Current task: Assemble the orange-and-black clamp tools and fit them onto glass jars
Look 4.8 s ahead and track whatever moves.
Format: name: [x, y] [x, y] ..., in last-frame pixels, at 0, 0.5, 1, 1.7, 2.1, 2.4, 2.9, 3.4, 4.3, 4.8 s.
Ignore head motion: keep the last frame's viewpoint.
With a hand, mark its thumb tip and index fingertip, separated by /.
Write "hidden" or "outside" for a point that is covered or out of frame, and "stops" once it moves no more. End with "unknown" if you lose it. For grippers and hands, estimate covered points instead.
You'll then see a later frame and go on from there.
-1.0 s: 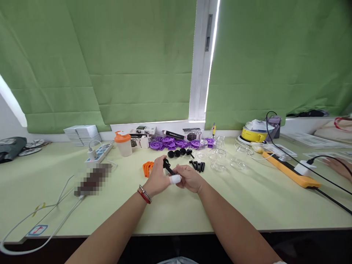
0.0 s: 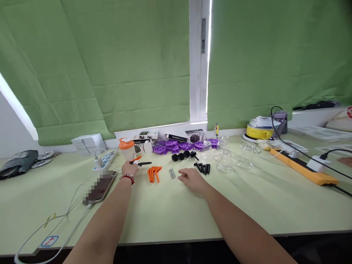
orange-and-black clamp tool: [139, 162] [148, 161] stops
black round head with metal rod: [175, 157] [175, 157] [175, 157] [172, 152] [146, 151] [143, 159] [147, 164] [164, 165] [171, 174] [173, 179]
orange angled lever: [158, 172] [158, 172] [158, 172] [158, 172] [158, 172] [157, 170] [173, 161] [186, 161] [181, 172] [182, 178]
left hand: [137, 162]/[135, 162] [146, 161]/[142, 162] [166, 159]/[165, 152] [170, 156]/[174, 151] [149, 153]/[148, 148] [146, 164]/[144, 155] [147, 158]/[148, 157] [164, 160]/[164, 161] [177, 179]/[178, 168] [178, 174]/[180, 172]
right hand: [178, 178]/[177, 173] [178, 182]/[175, 180] [177, 186]/[176, 186] [187, 194]/[183, 190] [172, 188]/[171, 186] [155, 178]/[159, 179] [176, 167]/[178, 171] [189, 169]/[192, 174] [187, 179]/[189, 185] [188, 181]/[190, 185]

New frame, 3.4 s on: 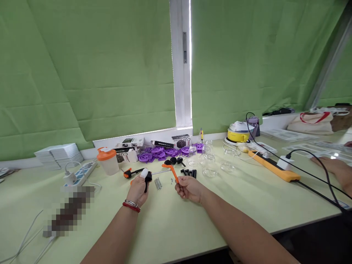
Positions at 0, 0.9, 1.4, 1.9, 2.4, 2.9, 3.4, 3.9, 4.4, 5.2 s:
black round head with metal rod: [148, 177] [155, 188] [157, 194] [145, 184] [142, 184] [142, 184] [144, 185] [144, 185] [151, 187] [161, 193]
orange angled lever: [172, 170] [166, 183] [168, 189] [156, 177] [152, 174] [152, 175] [153, 176] [154, 178] [161, 181] [172, 188]
small metal spring: [160, 183] [160, 183] [160, 183] [160, 183] [160, 183] [161, 193] [164, 190] [164, 195] [155, 217] [161, 177]
left hand: [149, 171]/[149, 172] [163, 192]/[163, 179] [163, 187]/[166, 184] [146, 176]/[147, 172] [142, 177]/[142, 173] [141, 177]/[143, 174] [143, 178]/[144, 175] [145, 177]/[146, 175] [150, 178]/[152, 177] [161, 180]/[165, 181]
right hand: [175, 179]/[178, 183] [172, 191]/[176, 196] [173, 192]/[176, 196] [168, 192]/[171, 195] [165, 188]/[163, 190] [171, 199]/[164, 195] [160, 211]/[160, 211] [173, 209]/[170, 209] [159, 239]/[159, 244] [162, 170]/[161, 169]

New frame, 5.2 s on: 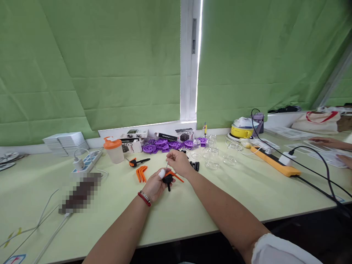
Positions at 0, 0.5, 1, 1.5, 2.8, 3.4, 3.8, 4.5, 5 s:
black round head with metal rod: [168, 179] [166, 179] [166, 181] [169, 186] [156, 173] [156, 171] [156, 171] [156, 169] [155, 163]
orange angled lever: [176, 176] [163, 176] hidden hidden [157, 162] [157, 164] [158, 164] [158, 163] [154, 160]
left hand: [167, 168]/[170, 169] [162, 165]/[170, 169] [162, 165]/[172, 167] [172, 176]/[174, 174] [156, 164]/[156, 165] [164, 175]/[160, 164] [164, 177]/[159, 166] [162, 174]/[156, 163] [160, 168]/[157, 156]
right hand: [168, 160]/[166, 158] [165, 172]/[161, 172] [167, 180]/[160, 176] [165, 180]/[160, 176] [173, 176]/[173, 177] [174, 176]/[170, 176] [174, 178]/[169, 179] [170, 179]/[166, 178] [166, 177]/[166, 176]

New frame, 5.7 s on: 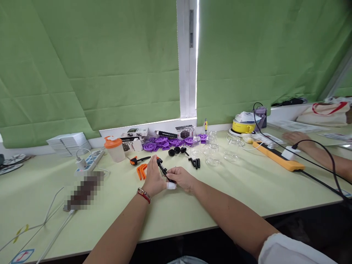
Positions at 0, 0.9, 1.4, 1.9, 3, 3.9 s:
black round head with metal rod: [159, 162] [163, 168] [162, 173] [162, 181] stops
left hand: [170, 182]/[159, 156] [173, 182]/[165, 157] [169, 180]/[166, 163] [165, 172]/[168, 171] [168, 170]/[172, 171] [167, 169]/[171, 173]
right hand: [165, 176]/[166, 178] [165, 175]/[166, 179] [181, 168]/[178, 166] [178, 173]/[177, 174] [165, 178]/[165, 175] [164, 180]/[166, 174]

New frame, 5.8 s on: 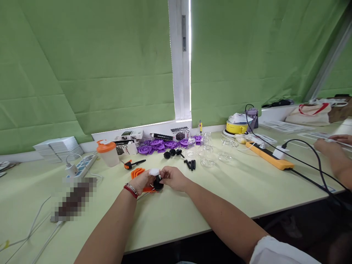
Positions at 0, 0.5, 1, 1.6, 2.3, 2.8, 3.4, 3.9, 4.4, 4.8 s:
black round head with metal rod: [158, 185] [158, 184] [158, 184] [158, 185] [158, 185] [155, 172] [153, 168] [137, 156] [136, 160] [135, 159]
orange angled lever: [149, 189] [148, 189] [148, 189] [148, 189] [148, 189] [148, 190] [158, 159] [136, 152] [136, 156] [137, 157]
black plastic handle: [157, 178] [157, 178] [158, 178] [157, 178] [157, 178] [161, 175] [166, 172] [145, 157] stops
right hand: [161, 183]/[162, 178] [161, 183]/[161, 179] [161, 183]/[161, 179] [162, 180]/[160, 180] [161, 180]/[160, 179] [162, 172]/[164, 182] [165, 176]/[167, 180] [166, 177]/[163, 175] [172, 166]/[171, 164] [169, 156]/[170, 156]

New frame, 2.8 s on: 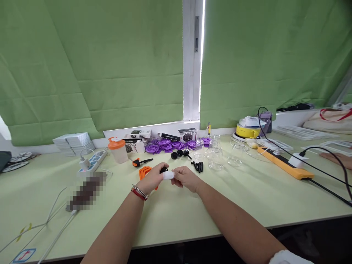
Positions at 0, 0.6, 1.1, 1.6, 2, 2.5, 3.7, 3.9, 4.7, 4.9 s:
black round head with metal rod: [164, 171] [161, 167] [145, 154] [144, 157] stops
orange angled lever: [156, 188] [167, 158] [145, 150] [144, 154] stops
black plastic handle: [170, 174] [174, 172] [153, 156] [152, 158] [152, 158] hidden hidden hidden [153, 157] [153, 157]
black round head with metal rod: [174, 155] [174, 155] [174, 155] [174, 155] [173, 154] [155, 156] [149, 156] [154, 160] [165, 168] [167, 171]
orange angled lever: hidden hidden [146, 171] [146, 171] [146, 171] hidden [177, 152] [182, 152] [179, 167] [179, 170]
left hand: [172, 175]/[171, 167] [165, 167]/[164, 158] [144, 154]/[143, 150] [144, 157]/[142, 156] [144, 158]/[141, 157] [156, 152]/[155, 153] [154, 157]/[154, 152] [159, 163]/[161, 156] [171, 175]/[170, 160] [173, 178]/[173, 162]
right hand: [170, 172]/[172, 182] [172, 175]/[174, 180] [173, 176]/[171, 174] [179, 166]/[178, 164] [177, 156]/[177, 156] [160, 158]/[161, 159] [175, 159]/[180, 163] [181, 159]/[185, 163] [183, 175]/[186, 177] [183, 178]/[186, 179]

